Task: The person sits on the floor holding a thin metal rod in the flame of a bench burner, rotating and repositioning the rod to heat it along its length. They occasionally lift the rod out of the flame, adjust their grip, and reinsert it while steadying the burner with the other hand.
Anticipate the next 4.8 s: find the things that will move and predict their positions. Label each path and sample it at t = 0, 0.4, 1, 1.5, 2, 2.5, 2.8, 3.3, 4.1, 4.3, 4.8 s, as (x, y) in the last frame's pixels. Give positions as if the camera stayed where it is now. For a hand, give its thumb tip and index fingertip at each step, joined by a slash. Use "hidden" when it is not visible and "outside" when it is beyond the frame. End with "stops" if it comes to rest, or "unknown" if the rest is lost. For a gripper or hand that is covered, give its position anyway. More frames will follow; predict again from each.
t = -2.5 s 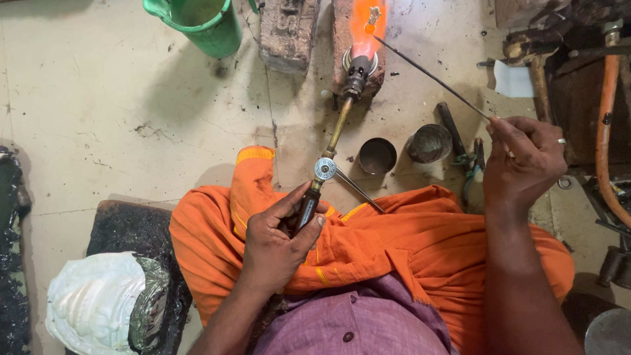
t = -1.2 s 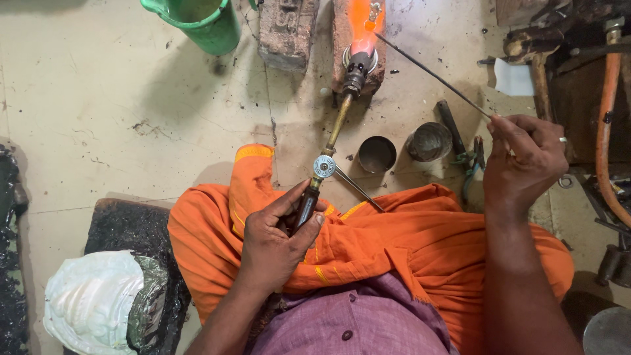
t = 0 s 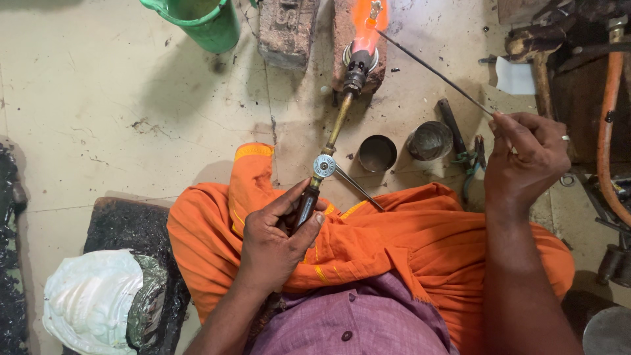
long thin metal rod with looped end: (471, 100) (472, 100) (473, 99) (474, 99) (470, 99) (470, 98) (472, 98) (473, 99) (472, 101) (473, 99) (485, 96)
right hand: (501, 125)/(497, 117) (500, 125)/(496, 119) (502, 125)/(498, 119) (501, 125)/(499, 121) (496, 124)/(494, 118) (497, 123)/(495, 117) (499, 125)/(497, 118) (500, 123)/(496, 120) (497, 124)/(494, 119) (499, 124)/(495, 117) (513, 126)/(513, 121)

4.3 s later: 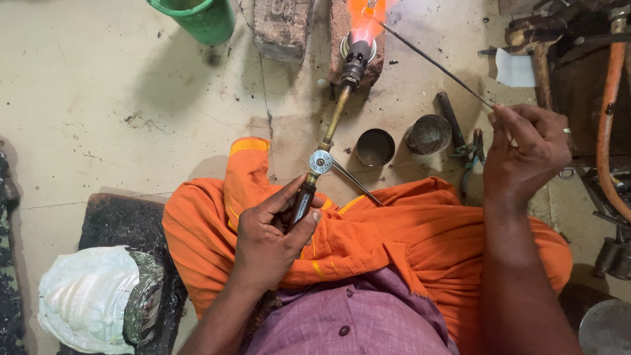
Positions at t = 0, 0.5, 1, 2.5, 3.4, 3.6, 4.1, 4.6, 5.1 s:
brass gas torch with dark handle: (319, 162) (325, 163) (323, 162) (310, 152) (313, 155) stops
long thin metal rod with looped end: (472, 92) (485, 89) (491, 89) (473, 93) stops
right hand: (498, 117)/(495, 111) (513, 120)/(513, 114) (518, 125)/(519, 118) (499, 120)/(498, 112) (495, 115)/(493, 110) (497, 114)/(495, 110) (501, 119)/(497, 112) (496, 115)/(493, 110) (500, 113)/(497, 109)

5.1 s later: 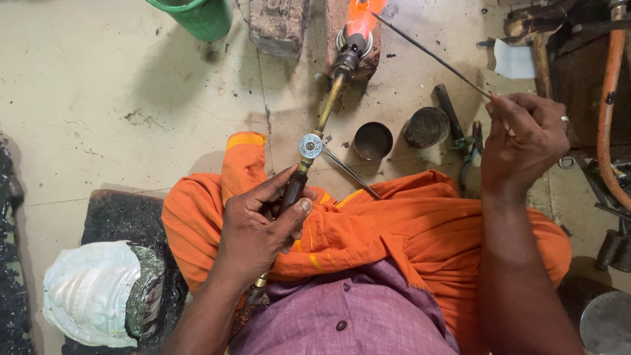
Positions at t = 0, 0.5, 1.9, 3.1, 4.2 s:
brass gas torch with dark handle: (311, 146) (311, 146) (310, 145) (311, 145) (358, 155)
long thin metal rod with looped end: (469, 83) (467, 81) (467, 82) (468, 82) (504, 86)
left hand: (306, 204)/(301, 166) (306, 203)/(300, 165) (306, 204)/(301, 165) (306, 205)/(300, 165) (351, 215)/(334, 175)
right hand: (497, 103)/(493, 99) (496, 106)/(495, 101) (495, 105)/(492, 103) (497, 102)/(497, 101) (522, 100)/(519, 87)

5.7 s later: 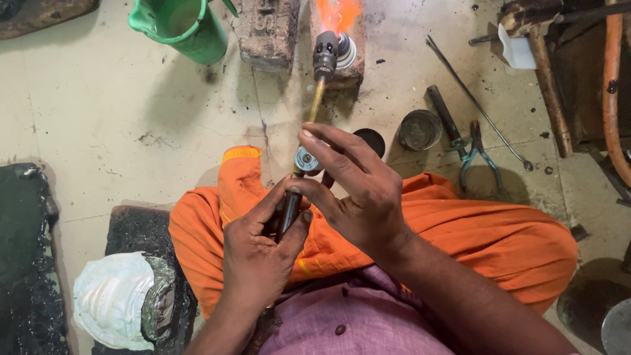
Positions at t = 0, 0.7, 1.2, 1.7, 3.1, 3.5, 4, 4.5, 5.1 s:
brass gas torch with dark handle: (307, 158) (309, 158) (311, 159) (314, 160) (304, 162) (306, 161) (305, 158) (290, 152) (282, 151)
left hand: (305, 218)/(293, 176) (307, 214)/(296, 178) (309, 212)/(296, 177) (311, 215)/(299, 180) (302, 218)/(291, 181) (303, 216)/(292, 180) (301, 214)/(290, 176) (289, 208)/(282, 172) (282, 206)/(277, 170)
right hand: (293, 185)/(308, 136) (337, 175)/(349, 147) (339, 174)/(351, 148) (347, 171)/(357, 146) (349, 166)/(358, 144) (351, 165)/(360, 143) (459, 115)/(464, 105) (471, 115)/(481, 109) (493, 101)/(500, 93)

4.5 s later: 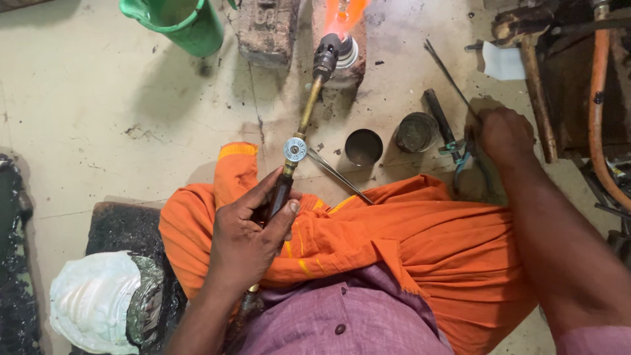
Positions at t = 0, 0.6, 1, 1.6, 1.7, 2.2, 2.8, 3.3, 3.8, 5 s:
long thin metal rod with looped end: (471, 109) (486, 100) (483, 92) (461, 84) (466, 80) (471, 79) (466, 76) stops
right hand: (466, 119)/(476, 114) (488, 107)/(494, 99) (516, 112)/(512, 102) (506, 98)/(491, 95) (513, 99)/(496, 91) (515, 95)/(505, 93) (508, 93)/(496, 92) (500, 91)/(490, 88) stops

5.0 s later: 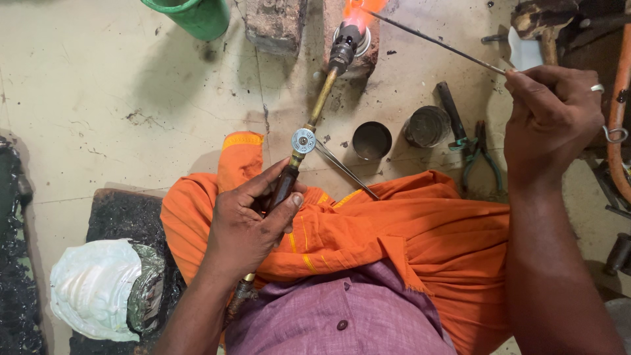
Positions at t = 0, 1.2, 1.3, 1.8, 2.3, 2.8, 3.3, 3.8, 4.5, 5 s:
brass gas torch with dark handle: (303, 141) (300, 148) (301, 149) (287, 147) (271, 140) stops
long thin metal rod with looped end: (491, 67) (460, 89) (429, 93) (282, 109) (263, 108) (258, 108) (256, 109) stops
left hand: (296, 199)/(290, 161) (294, 205)/(288, 166) (297, 206)/(290, 168) (284, 204)/(290, 172) (270, 197)/(281, 168) (264, 192)/(280, 169) (262, 196)/(277, 172) (263, 199)/(276, 181) (264, 198)/(276, 174) (264, 200)/(274, 173)
right hand: (520, 87)/(511, 87) (446, 141)/(437, 122) (383, 166)/(366, 139) (276, 166)/(273, 137) (266, 154)/(255, 128) (263, 150)/(250, 127) (262, 151)/(248, 130) stops

